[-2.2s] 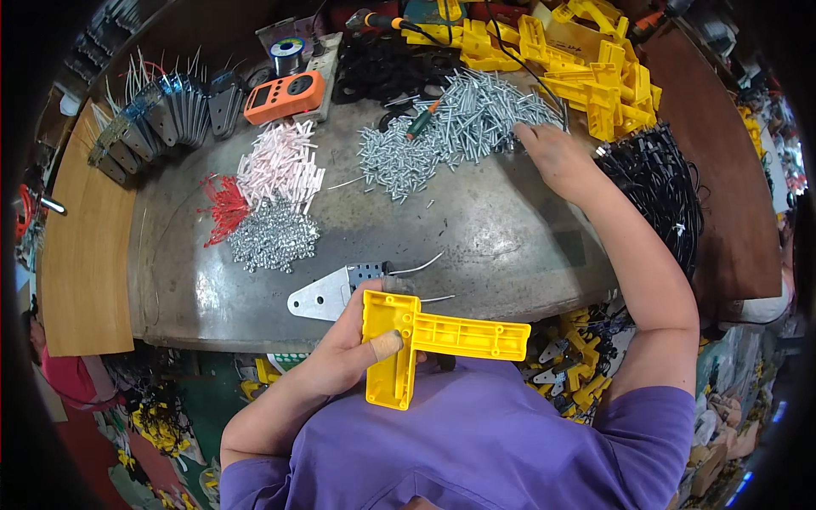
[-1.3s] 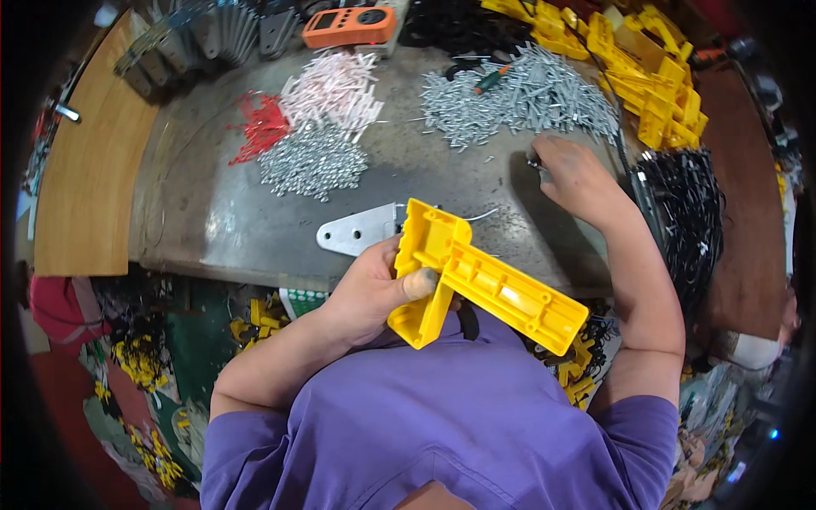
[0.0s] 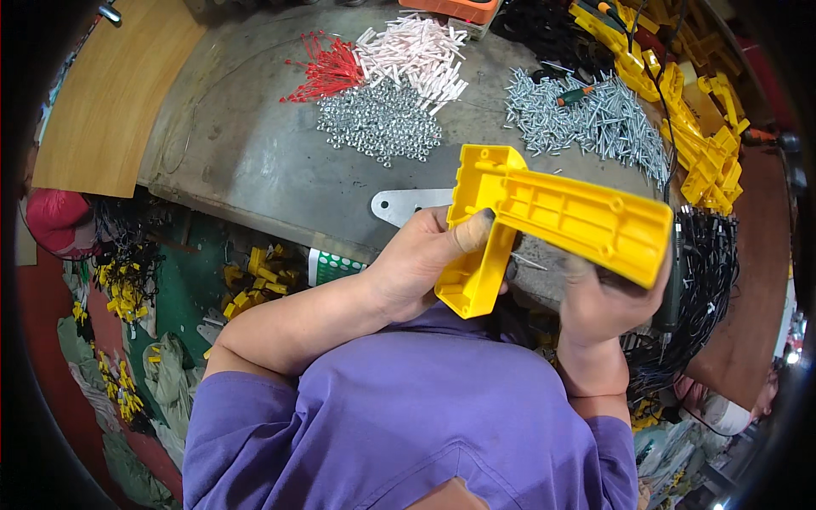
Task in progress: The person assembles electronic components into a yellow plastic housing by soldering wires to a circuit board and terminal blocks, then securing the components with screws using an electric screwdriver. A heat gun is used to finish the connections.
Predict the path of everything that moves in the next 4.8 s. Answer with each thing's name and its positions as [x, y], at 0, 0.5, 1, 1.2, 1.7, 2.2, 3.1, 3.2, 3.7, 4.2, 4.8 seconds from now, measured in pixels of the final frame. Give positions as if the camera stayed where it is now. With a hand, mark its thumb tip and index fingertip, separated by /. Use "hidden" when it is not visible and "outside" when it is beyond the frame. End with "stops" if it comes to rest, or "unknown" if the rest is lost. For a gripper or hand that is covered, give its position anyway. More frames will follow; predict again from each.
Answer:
yellow plastic housing: [520, 214] [518, 208] [524, 204] [530, 188] [573, 227] [542, 225] [530, 228] stops
metal heating plate with perforated base: [416, 205] [416, 205] [416, 205] [416, 205] [402, 205] [396, 208] [428, 227] [421, 229] [429, 227] [452, 232] [452, 232]
dark green electric screwdriver: [671, 283] [671, 283] [671, 283] [671, 283] [671, 283] [671, 283] [690, 274] [687, 267] [650, 244] [641, 242] [644, 239]
left hand: [480, 206]/[505, 227] [481, 205]/[506, 225] [480, 196]/[508, 213] [492, 195]/[512, 201] [501, 274]/[527, 179] [491, 272]/[531, 194] [475, 275]/[511, 197] [471, 275]/[504, 197] [474, 276]/[504, 199] [453, 200]/[471, 150] [455, 208]/[473, 173]
right hand: [542, 252]/[606, 230] [553, 243]/[609, 219] [515, 243]/[526, 210] [622, 222]/[603, 176] [612, 285]/[604, 232] [563, 267]/[569, 236] [693, 278]/[688, 254] [708, 271]/[694, 235] [689, 243]/[674, 231] [684, 239]/[667, 220] [685, 239]/[667, 220]

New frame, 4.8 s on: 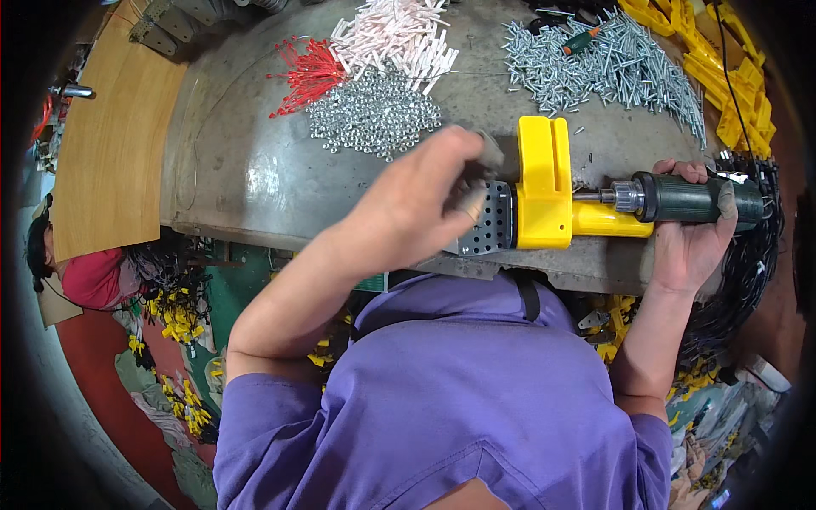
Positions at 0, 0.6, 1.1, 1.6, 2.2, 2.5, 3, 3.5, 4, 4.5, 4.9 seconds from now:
metal heating plate with perforated base: [469, 222] [461, 222] [462, 223] [461, 223] [462, 222] [462, 219] [444, 212] [444, 211] [414, 204] [416, 202] [418, 198]
dark green electric screwdriver: [685, 199] [679, 198] [681, 198] [681, 197] [682, 199] [684, 201] [687, 244] [684, 241] [678, 236] stops
left hand: [469, 193]/[478, 152] [490, 201]/[502, 146] [487, 211]/[498, 166] [485, 207]/[488, 179] [492, 207]/[497, 186] [488, 200]/[490, 174] [505, 243]/[517, 160] [439, 131]/[449, 99] [480, 234]/[495, 196] [475, 235]/[482, 198] [478, 237]/[475, 208]
right hand: [729, 197]/[708, 174] [726, 203]/[705, 177] [726, 198]/[705, 176] [725, 197]/[706, 176] [727, 198]/[707, 175] [730, 199]/[709, 175] [726, 239]/[705, 211] [723, 229]/[700, 204] stops

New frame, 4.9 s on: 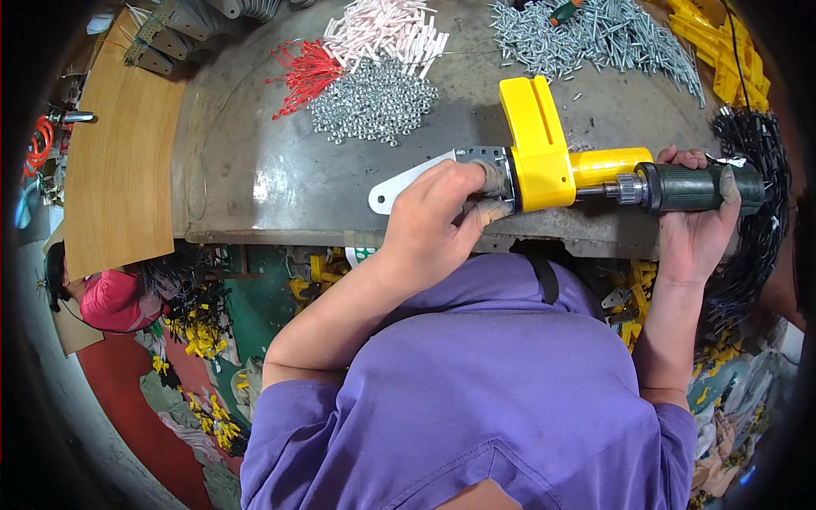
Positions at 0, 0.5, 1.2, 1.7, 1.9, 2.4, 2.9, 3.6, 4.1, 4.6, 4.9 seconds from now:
yellow plastic housing: [547, 156] [547, 156] [548, 155] [546, 155] [545, 155] [540, 158] [540, 159] [532, 156] [524, 150] [501, 198] [502, 204]
metal heating plate with perforated base: [427, 181] [426, 181] [424, 181] [423, 180] [423, 180] [421, 181] [431, 187] [425, 185] [443, 172] [425, 189] [423, 198]
dark green electric screwdriver: [689, 187] [691, 190] [691, 189] [688, 186] [689, 186] [684, 185] [686, 191] [682, 193] [713, 176] [701, 149] [701, 149]
left hand: [490, 212]/[483, 182] [495, 213]/[487, 180] [495, 208]/[487, 180] [490, 208]/[487, 177] [487, 208]/[480, 176] [479, 205]/[474, 173] [485, 208]/[481, 189] [483, 203]/[473, 194] [460, 189]/[452, 149] [436, 227]/[426, 162] [444, 234]/[441, 164]
right hand: [730, 178]/[706, 159] [732, 185]/[707, 163] [732, 184]/[709, 162] [730, 178]/[707, 159] [729, 178]/[707, 159] [726, 178]/[703, 155] [730, 184]/[705, 162] [720, 181]/[699, 168] [740, 158]/[709, 140] [788, 167]/[788, 164] [782, 181]/[787, 182]

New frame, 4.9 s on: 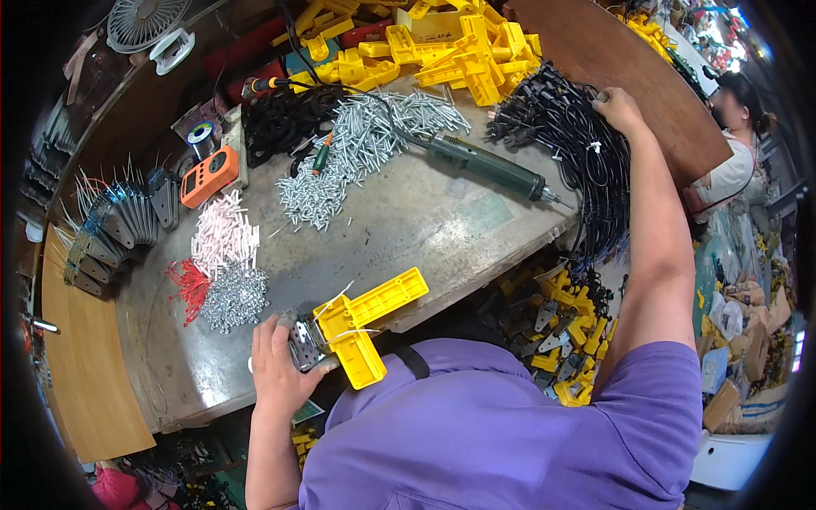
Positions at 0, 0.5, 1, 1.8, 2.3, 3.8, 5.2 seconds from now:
yellow plastic housing: [356, 323] [353, 319] [361, 274] [368, 293] stops
metal heating plate with perforated base: [298, 347] [248, 358] [250, 372] [248, 350] stops
black power cord with plug: [609, 140] [602, 92] [513, 178] [455, 204] [436, 215] [409, 231] [417, 219]
white insulating sleeve: hidden hidden hidden hidden hidden [345, 318] [417, 298]
left hand: [326, 365]/[288, 320] [350, 361]/[292, 306] [402, 336]/[386, 293] [263, 223]/[254, 205] [256, 215]/[248, 193] [352, 328]/[301, 316] [256, 234]/[240, 215]
right hand: [595, 102]/[602, 96] [607, 61]/[590, 58] [492, 96]/[498, 116] [460, 339]/[452, 333] [402, 284]/[398, 291] [368, 317]/[370, 307] [392, 288]/[411, 311]

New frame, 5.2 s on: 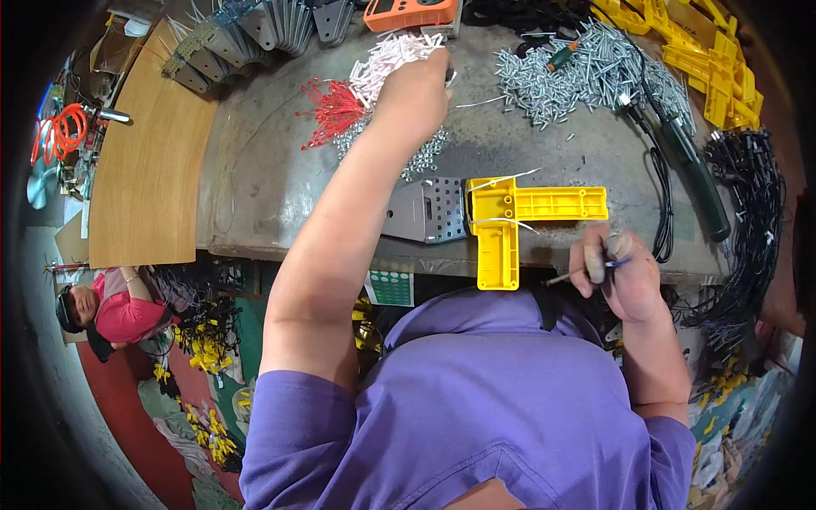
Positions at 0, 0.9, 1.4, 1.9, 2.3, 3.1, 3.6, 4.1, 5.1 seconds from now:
black power cord with plug: [663, 191] [667, 200] [666, 196] [664, 202] [662, 209] [660, 203] [653, 187] [652, 192] [645, 178]
white insulating sleeve: hidden [551, 206] [540, 212] [548, 228] [531, 229] hidden hidden hidden hidden
small indicator light with red wires: hidden hidden hidden hidden hidden hidden hidden [351, 156] [551, 208]
left hand: [450, 90]/[441, 63] [562, 227]/[537, 157] [562, 239]/[532, 174] [543, 239]/[526, 198] [545, 251]/[560, 211] [473, 218]/[482, 194] [301, 148]/[289, 127] [371, 159]/[335, 133] [519, 231]/[476, 192]
right hand: [603, 238]/[599, 270] [589, 227]/[585, 221] [586, 236]/[589, 231] [568, 251]/[575, 223] [558, 253]/[549, 225] [581, 258]/[572, 256] [570, 255]/[563, 255] [572, 240]/[566, 228] [588, 216]/[585, 194]

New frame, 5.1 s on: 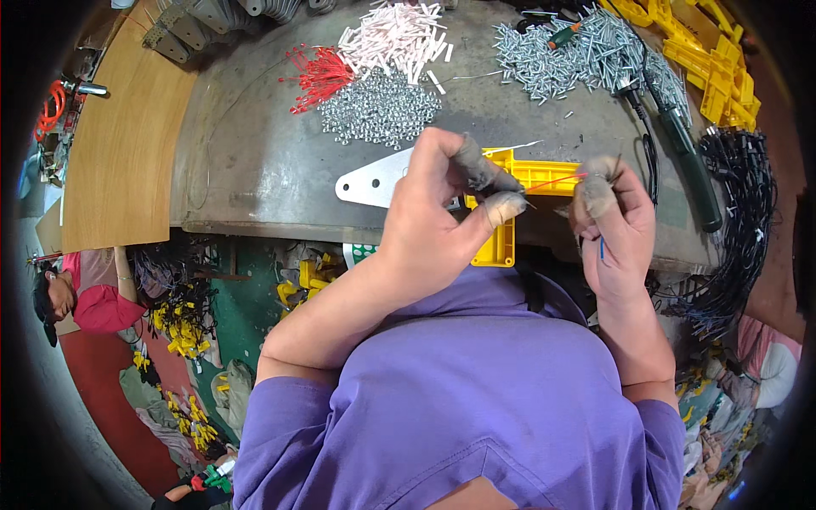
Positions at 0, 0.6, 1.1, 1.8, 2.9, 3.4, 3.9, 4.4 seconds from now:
black power cord with plug: [649, 159] [648, 156] [648, 155] [654, 157] [645, 176] [634, 166] [629, 161] [628, 158]
small indicator light with red wires: [551, 182] [549, 204] [550, 186] [554, 205] [486, 166] [474, 177] [460, 155] [460, 156]
left hand: [516, 206]/[472, 161] [537, 234]/[498, 131] [511, 211]/[492, 150] [531, 235]/[497, 150] [493, 191]/[481, 132] [500, 184]/[483, 126] [500, 181]/[466, 117] [499, 183]/[471, 117]
right hand: [589, 193]/[584, 171] [585, 207]/[585, 187] [588, 197]/[591, 180] [593, 193]/[583, 189] [528, 210]/[535, 168] [541, 185]/[549, 184] [523, 183]/[523, 165] [520, 183]/[517, 160]

